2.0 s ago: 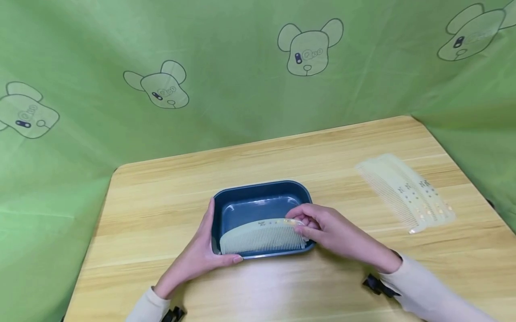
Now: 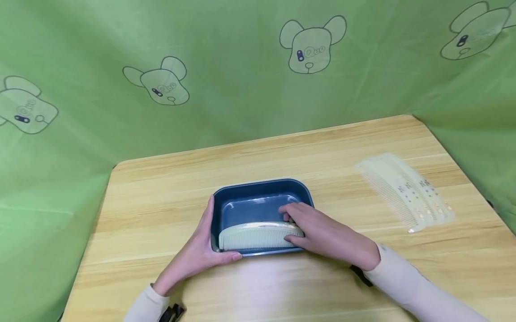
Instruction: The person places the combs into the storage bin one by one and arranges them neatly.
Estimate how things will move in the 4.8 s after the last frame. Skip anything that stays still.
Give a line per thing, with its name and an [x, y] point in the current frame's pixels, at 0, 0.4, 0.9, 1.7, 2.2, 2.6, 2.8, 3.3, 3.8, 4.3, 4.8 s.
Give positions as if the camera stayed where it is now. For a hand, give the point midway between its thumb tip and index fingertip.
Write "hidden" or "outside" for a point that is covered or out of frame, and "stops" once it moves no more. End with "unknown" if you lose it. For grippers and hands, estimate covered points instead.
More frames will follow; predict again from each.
right hand: [293, 224] [296, 224] [311, 218] [344, 207] [363, 208] [382, 204] [387, 203] [401, 204] [408, 206] [417, 207] [419, 208]

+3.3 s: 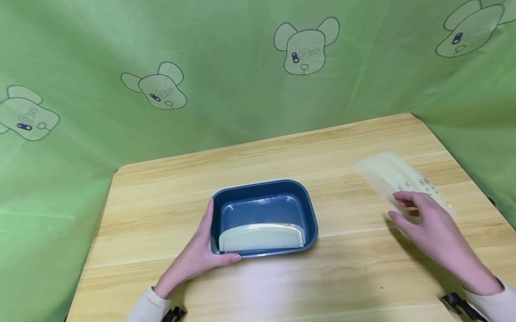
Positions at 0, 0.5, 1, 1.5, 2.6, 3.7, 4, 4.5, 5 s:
translucent cream comb: [389, 191] [389, 191] [389, 191] [388, 191] [384, 189] [370, 185] [368, 180] [359, 180] [347, 180]
right hand: [401, 203] [407, 205] [417, 206] [419, 207] [413, 203] [406, 196] [406, 192] [396, 193] [386, 193]

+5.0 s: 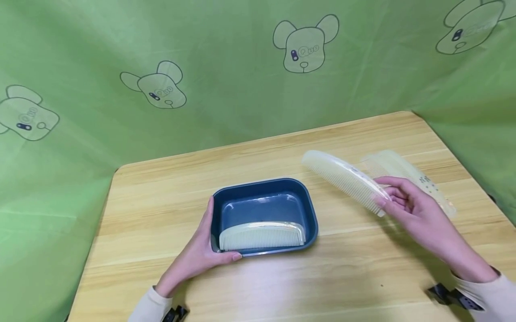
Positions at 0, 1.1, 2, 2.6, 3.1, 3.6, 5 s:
translucent cream comb: [347, 178] [309, 194] [287, 215] [274, 221] [267, 226] [263, 231] [259, 232]
right hand: [386, 191] [353, 199] [329, 209] [316, 216] [307, 218] [301, 221] [298, 231]

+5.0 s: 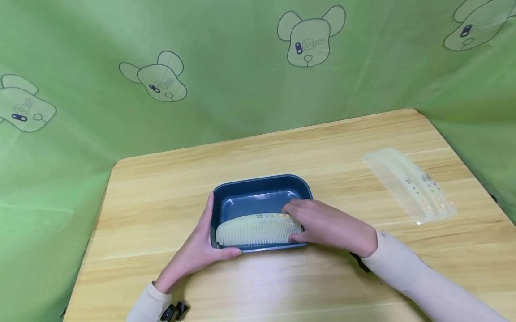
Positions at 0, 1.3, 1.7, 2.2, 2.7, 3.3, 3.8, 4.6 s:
right hand: [298, 228] [300, 231] [300, 224] [298, 220] [298, 218] [311, 214] [341, 200] [386, 191]

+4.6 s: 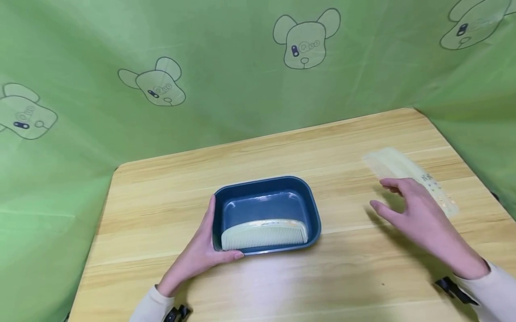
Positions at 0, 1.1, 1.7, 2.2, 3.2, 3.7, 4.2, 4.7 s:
translucent cream comb: [393, 175] [393, 175] [400, 183] [394, 180] [359, 183] [337, 192] [317, 204] [298, 210]
right hand: [386, 191] [417, 196] [421, 196] [416, 191] [388, 189] [370, 194] [353, 202] [334, 206]

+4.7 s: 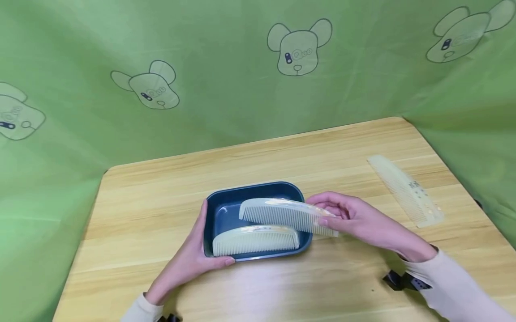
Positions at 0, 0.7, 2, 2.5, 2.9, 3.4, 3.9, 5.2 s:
translucent cream comb: [289, 214] [264, 227] [254, 238] stops
right hand: [325, 210] [298, 221] [285, 230] [282, 231] [284, 223] [288, 226] [306, 219] [385, 196]

